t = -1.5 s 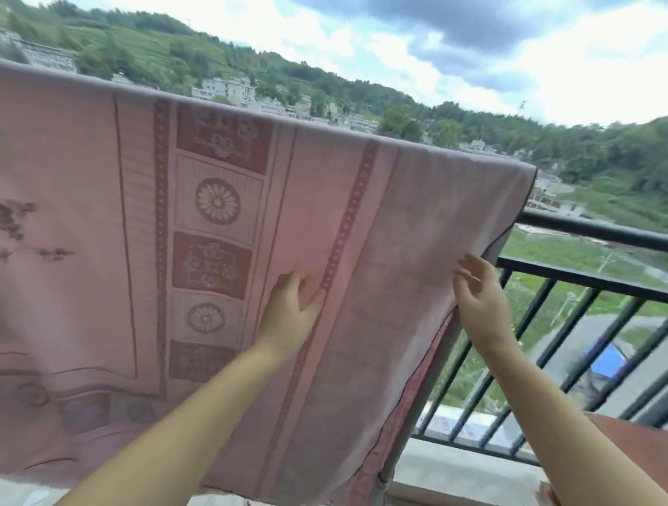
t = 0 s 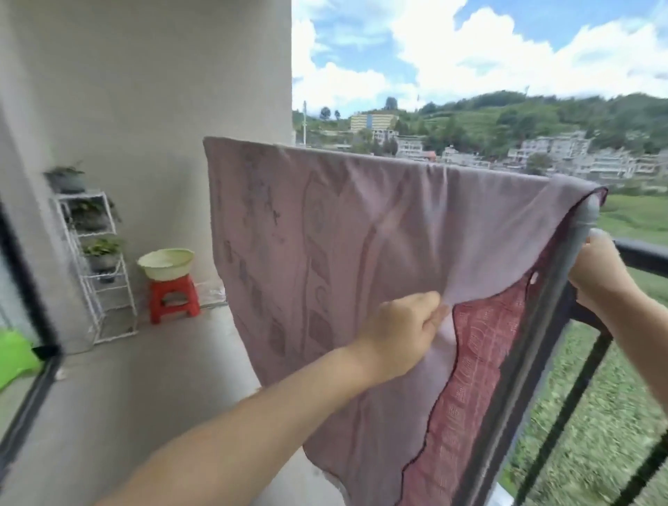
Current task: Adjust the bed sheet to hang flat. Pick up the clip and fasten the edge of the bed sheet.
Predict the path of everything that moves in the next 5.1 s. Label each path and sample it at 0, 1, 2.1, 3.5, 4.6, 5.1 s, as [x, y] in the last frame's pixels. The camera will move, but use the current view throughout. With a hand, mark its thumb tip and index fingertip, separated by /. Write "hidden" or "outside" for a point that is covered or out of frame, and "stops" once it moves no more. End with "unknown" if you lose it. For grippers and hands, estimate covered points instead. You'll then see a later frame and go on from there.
pink patterned bed sheet: [365, 292] [350, 282] [359, 271] hidden [398, 308] [398, 308]
metal clothes clip: hidden hidden hidden hidden outside [586, 186]
left hand: [451, 302]/[424, 324] [588, 270]/[537, 219] [645, 212]/[634, 210] unknown
right hand: [545, 242]/[547, 251] [564, 249]/[561, 263] [622, 234]/[617, 236] unknown

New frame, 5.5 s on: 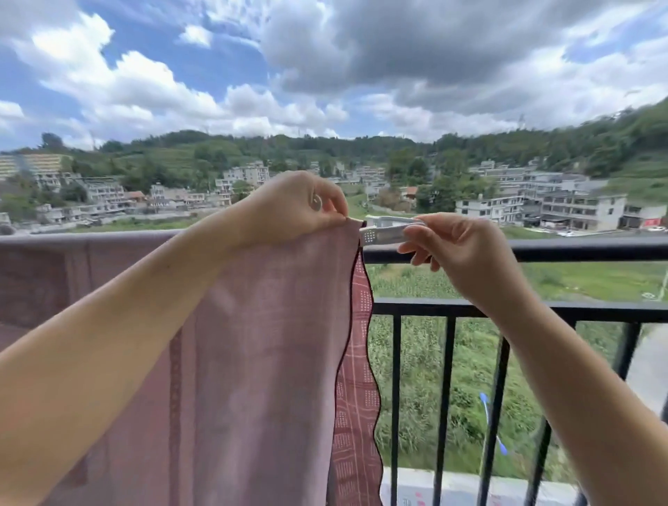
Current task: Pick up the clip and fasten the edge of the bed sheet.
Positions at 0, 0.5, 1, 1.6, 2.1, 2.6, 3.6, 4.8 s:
pink patterned bed sheet: [209, 370] [191, 388] [191, 388] [214, 373] [226, 368] [215, 359] hidden [129, 401]
metal clothes clip: [388, 233] [359, 270] hidden hidden hidden hidden hidden hidden
metal clothes clip: [316, 201] hidden hidden outside outside outside hidden outside
left hand: [348, 218]/[348, 219] [340, 269]/[346, 224] outside/[392, 504] outside [340, 504]/outside [358, 498]/[360, 504] outside outside
right hand: [407, 229]/[396, 226] [383, 313]/[385, 294] outside outside outside outside outside outside

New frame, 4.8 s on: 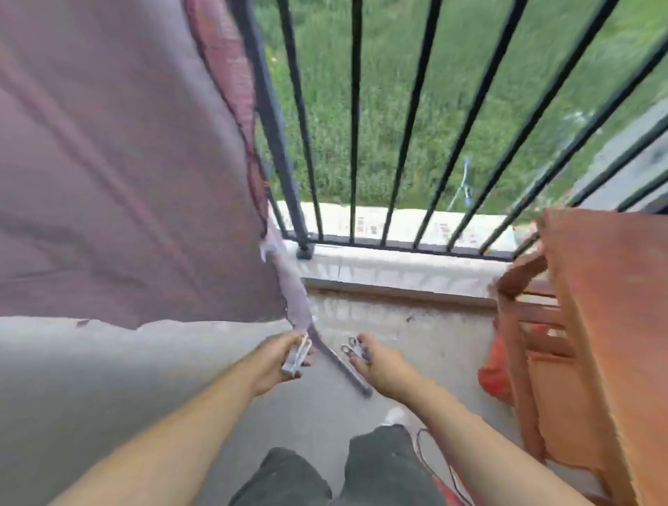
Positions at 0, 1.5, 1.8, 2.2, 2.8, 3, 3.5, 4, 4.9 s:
pink patterned bed sheet: [125, 167] [125, 167] [125, 167] [125, 167] outside outside outside outside outside
metal clothes clip: [356, 349] outside outside outside outside outside outside outside outside
metal clothes clip: [296, 355] outside outside outside outside outside outside outside outside
left hand: [305, 338]/[312, 344] outside outside outside outside outside outside outside outside
right hand: [349, 352]/[354, 339] outside outside outside outside outside outside outside outside

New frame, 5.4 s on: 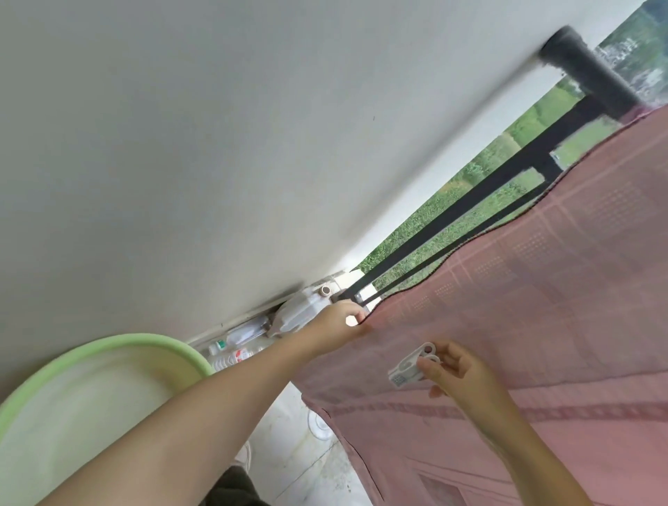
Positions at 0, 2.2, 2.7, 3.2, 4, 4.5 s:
pink patterned bed sheet: [522, 334] hidden hidden [505, 344] [446, 366] [446, 376]
metal clothes clip: [411, 365] [390, 333] [377, 342] [365, 344] [354, 276] [373, 303]
right hand: [417, 361]/[416, 352] [391, 344]/[383, 321] [375, 350]/[372, 327] [359, 350]/[361, 332] [351, 269]/[359, 268] [365, 289]/[387, 290]

